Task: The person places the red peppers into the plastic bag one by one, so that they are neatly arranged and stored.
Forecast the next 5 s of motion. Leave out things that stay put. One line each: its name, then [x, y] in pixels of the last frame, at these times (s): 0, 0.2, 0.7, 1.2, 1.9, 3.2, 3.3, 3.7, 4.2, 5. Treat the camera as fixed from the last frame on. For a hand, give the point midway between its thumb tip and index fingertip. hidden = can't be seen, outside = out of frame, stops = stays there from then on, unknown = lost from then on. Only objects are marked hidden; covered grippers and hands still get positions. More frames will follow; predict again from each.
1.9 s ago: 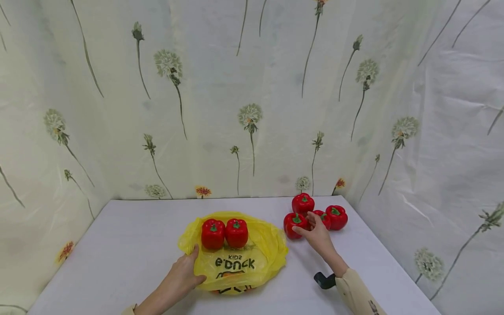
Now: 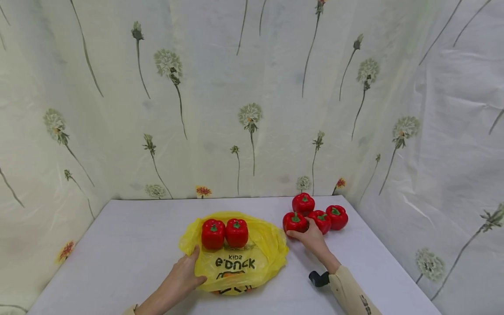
red bell pepper: [295, 225] [295, 224] [296, 222] [295, 219] [289, 216] [273, 217] [271, 217] [266, 223] [264, 227] [261, 235]
right hand: [305, 223] [306, 221] [306, 219] [306, 216] [300, 213] [284, 215] [283, 215] [276, 220] [274, 224] [271, 233]

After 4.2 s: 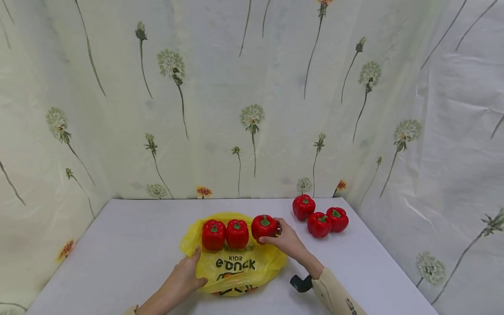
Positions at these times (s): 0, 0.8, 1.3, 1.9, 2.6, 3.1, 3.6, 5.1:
red bell pepper: [265, 228] [262, 236] stops
right hand: [275, 226] [271, 234] [273, 233] [277, 225] [285, 218] [294, 212] [306, 206] [326, 209]

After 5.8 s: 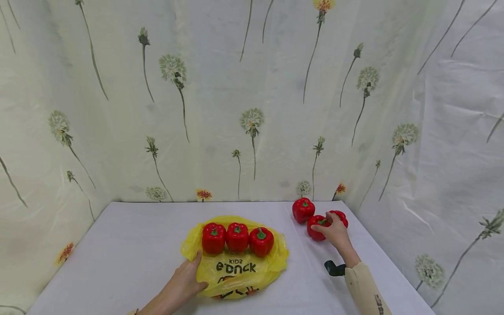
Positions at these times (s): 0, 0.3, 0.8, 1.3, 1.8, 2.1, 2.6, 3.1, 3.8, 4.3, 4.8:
red bell pepper: [318, 227] [318, 228] [315, 227] [315, 229] [314, 228] [313, 228] [304, 225] [293, 225] [273, 227] [257, 231] [242, 240]
right hand: [328, 217] [329, 220] [324, 227] [324, 229] [323, 228] [322, 228] [313, 224] [301, 224] [280, 227] [265, 231] [252, 239]

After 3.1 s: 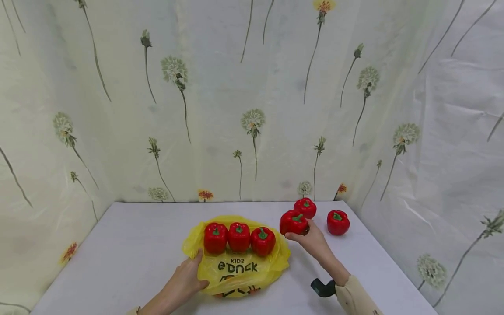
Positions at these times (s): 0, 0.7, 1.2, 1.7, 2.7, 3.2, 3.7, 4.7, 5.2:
red bell pepper: [294, 224] [274, 227] [258, 230] [244, 240] [227, 250] [222, 258] [219, 261] [214, 260] [213, 259]
right hand: [302, 224] [281, 227] [266, 231] [253, 239] [239, 247] [232, 255] [230, 258] stops

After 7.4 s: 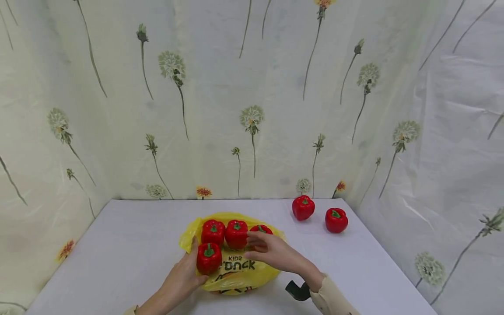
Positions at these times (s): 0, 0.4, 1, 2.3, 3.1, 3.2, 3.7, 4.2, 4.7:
right hand: [256, 242] [267, 240] [281, 226] [337, 199] [347, 205] [347, 207] [347, 216] [347, 222] [344, 223]

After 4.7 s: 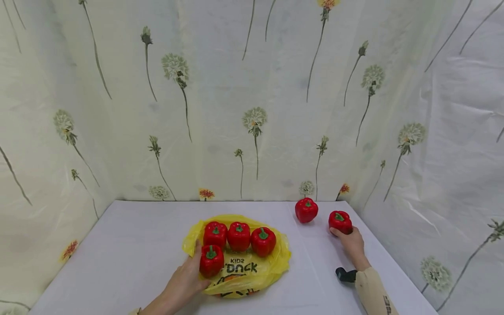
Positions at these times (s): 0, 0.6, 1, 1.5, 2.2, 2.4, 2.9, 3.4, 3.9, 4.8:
red bell pepper: [340, 222] [341, 224] [339, 225] [339, 225] [338, 224] [337, 221] [336, 218] [334, 218] [328, 217] [303, 217]

